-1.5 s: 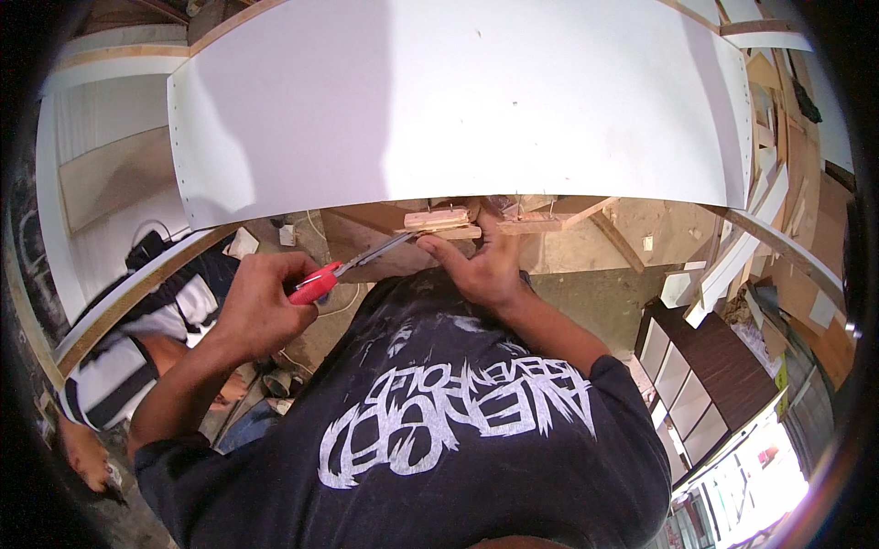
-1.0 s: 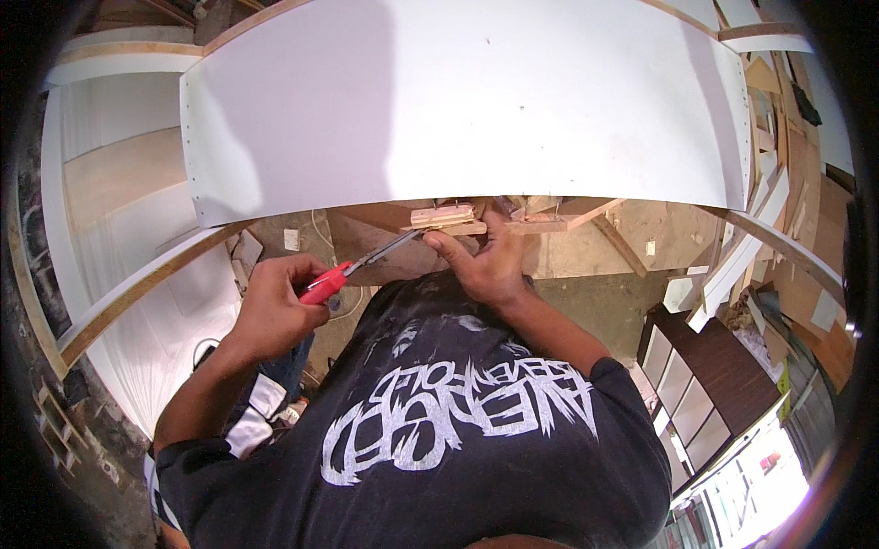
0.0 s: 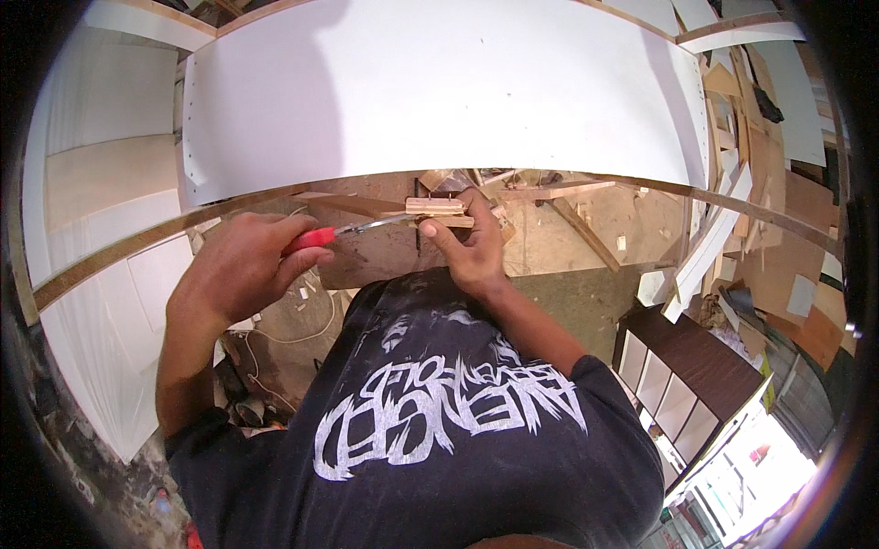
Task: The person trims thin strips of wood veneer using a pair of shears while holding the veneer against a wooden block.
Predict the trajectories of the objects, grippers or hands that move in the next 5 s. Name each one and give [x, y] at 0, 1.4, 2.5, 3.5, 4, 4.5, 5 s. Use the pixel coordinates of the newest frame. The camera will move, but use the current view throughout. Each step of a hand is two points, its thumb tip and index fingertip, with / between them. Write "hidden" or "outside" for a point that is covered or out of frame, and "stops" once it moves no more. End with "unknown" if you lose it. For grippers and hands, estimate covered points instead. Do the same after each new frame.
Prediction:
red-handled shears: [336, 232] [496, 250] [488, 236] [463, 285] [429, 316] [471, 301] [484, 296]
left hand: [326, 260]/[307, 247] [411, 236]/[392, 221] [426, 213]/[424, 190] [421, 211]/[429, 187] [430, 206]/[437, 183] [444, 206]/[434, 188] [401, 236]/[389, 214]
right hand: [421, 225]/[442, 213] [494, 258]/[493, 252] [475, 240]/[477, 207] [471, 340]/[445, 282] [424, 362]/[390, 317] [464, 350]/[439, 299] [486, 317]/[459, 278]

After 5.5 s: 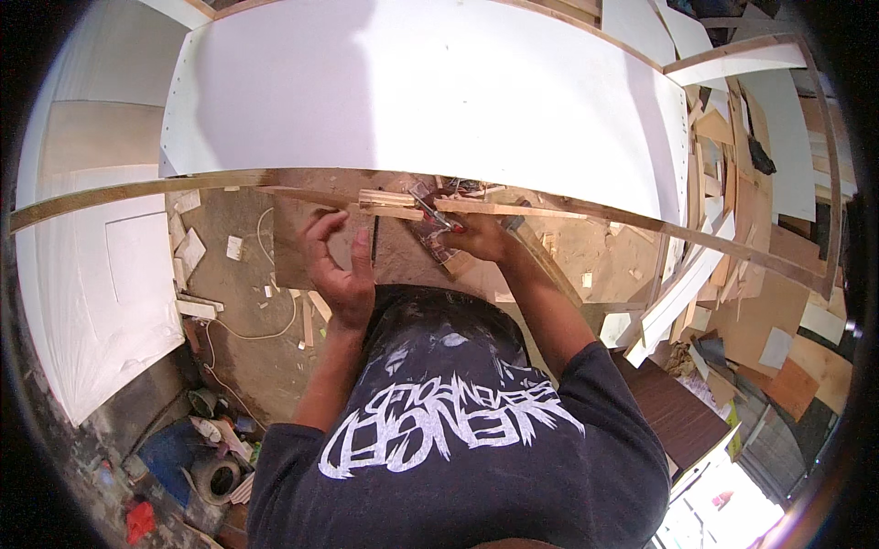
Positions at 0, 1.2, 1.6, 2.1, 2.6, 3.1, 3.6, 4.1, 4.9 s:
red-handled shears: [442, 220] [420, 225] [420, 223] [424, 218] [424, 216] [423, 212] [421, 221] [420, 234] [420, 263]
left hand: [362, 229]/[343, 213] [368, 236]/[347, 218] [367, 234]/[345, 216] [368, 231]/[344, 214] [366, 233]/[344, 214] [365, 232]/[345, 211] [362, 222]/[343, 203] [355, 231]/[340, 204] [353, 214]/[338, 192]
right hand: [435, 239]/[426, 209] [402, 215]/[391, 187] [405, 217]/[398, 190] [417, 221]/[414, 196] [419, 224]/[419, 207] [417, 211]/[422, 200] [409, 243]/[405, 235] [413, 249]/[404, 242] [408, 268]/[396, 265]

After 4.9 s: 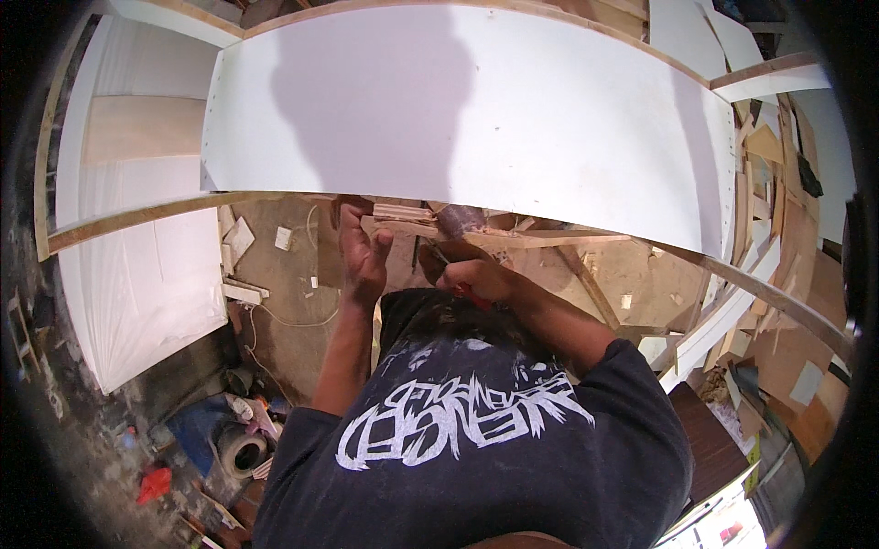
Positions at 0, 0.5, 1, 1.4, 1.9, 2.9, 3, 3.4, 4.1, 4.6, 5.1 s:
red-handled shears: [453, 279] [492, 263] [541, 265] stops
long narrow plywood slat: hidden hidden hidden [779, 295] [779, 295] [779, 295] [779, 295] [779, 295] [779, 295] [775, 280] [779, 274]
left hand: [386, 233]/[375, 206] [430, 251]/[392, 220] [440, 233]/[405, 202] [477, 309]/[474, 292] [617, 350]/[616, 346] [682, 332]/[679, 330] [683, 332]/[680, 330] [709, 369]/[707, 366] [740, 331]/[738, 328] [749, 317]/[746, 315] [765, 301]/[762, 300]
right hand: [443, 282]/[433, 276] [482, 268]/[483, 238] [544, 263]/[562, 249] [555, 309]/[571, 301] [620, 369]/[624, 361] [693, 347]/[695, 336] [697, 348]/[698, 336] [721, 359]/[719, 349] [752, 336]/[752, 328] [754, 293]/[764, 280] [766, 288]/[776, 273]

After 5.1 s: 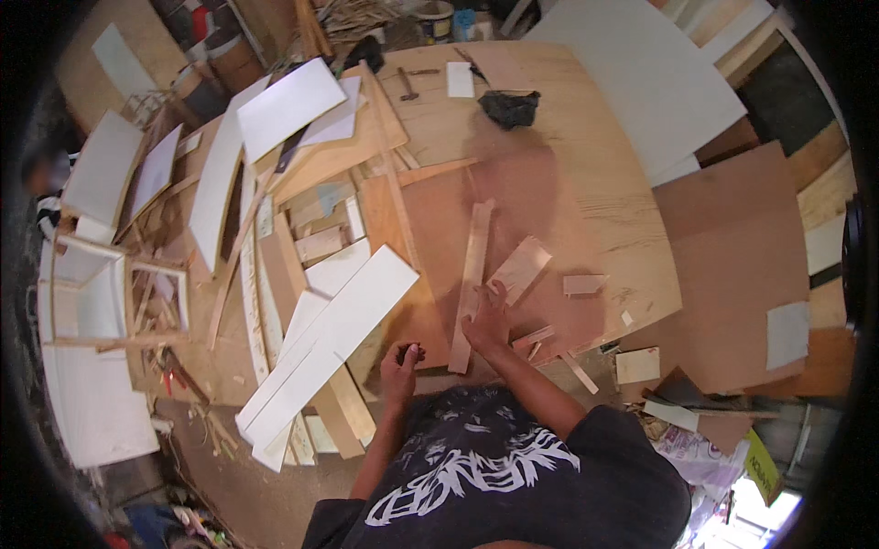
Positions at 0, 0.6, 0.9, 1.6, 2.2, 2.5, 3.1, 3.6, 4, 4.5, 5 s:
black pliers: [475, 70] [475, 70] [475, 70] [482, 75] [516, 100] [405, 290] [269, 520] [231, 493] [177, 454] [134, 406] [98, 346]
left hand: [414, 346]/[417, 344] [456, 139]/[453, 128] [458, 153]/[453, 150] [461, 147]/[451, 137] [465, 163]/[451, 156] [420, 322]/[402, 295] [278, 505]/[278, 492] [244, 496]/[245, 486] [192, 466]/[195, 457] [150, 414]/[153, 408] [113, 348]/[119, 337]
right hand: [473, 317]/[480, 285] [495, 111]/[500, 95] [492, 91]/[492, 90] [486, 87]/[490, 80] [539, 113]/[534, 109] [455, 292]/[445, 289] [290, 510]/[285, 499] [239, 488]/[250, 494] [188, 460]/[187, 446] [152, 411]/[151, 398] [116, 341]/[106, 328]

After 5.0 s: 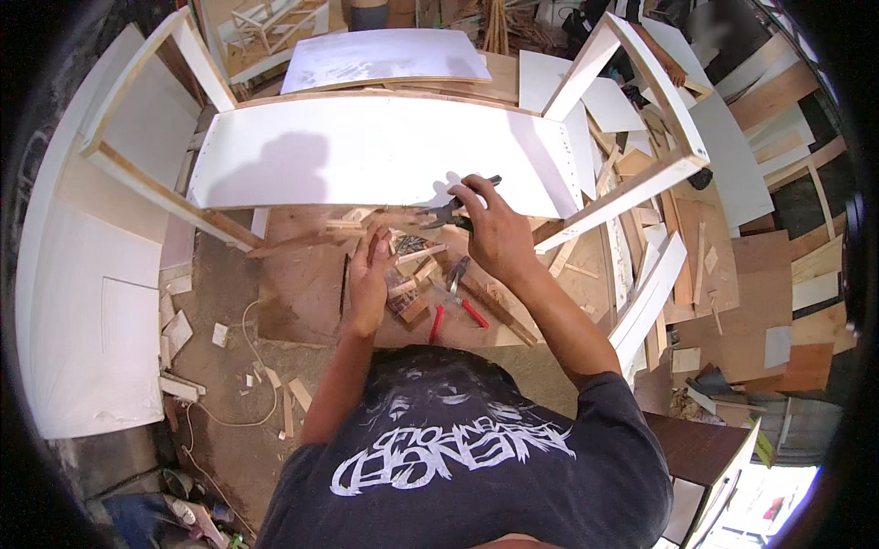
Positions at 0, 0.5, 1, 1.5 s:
black pliers: [450, 213] [450, 214] [418, 231] [390, 221]
left hand: [381, 238]/[381, 222] [401, 243]/[407, 236] [369, 283]/[358, 259] [348, 252]/[337, 240]
right hand: [482, 220]/[460, 189] [481, 237]/[460, 181] [450, 253]/[428, 196] [425, 232]/[399, 185]

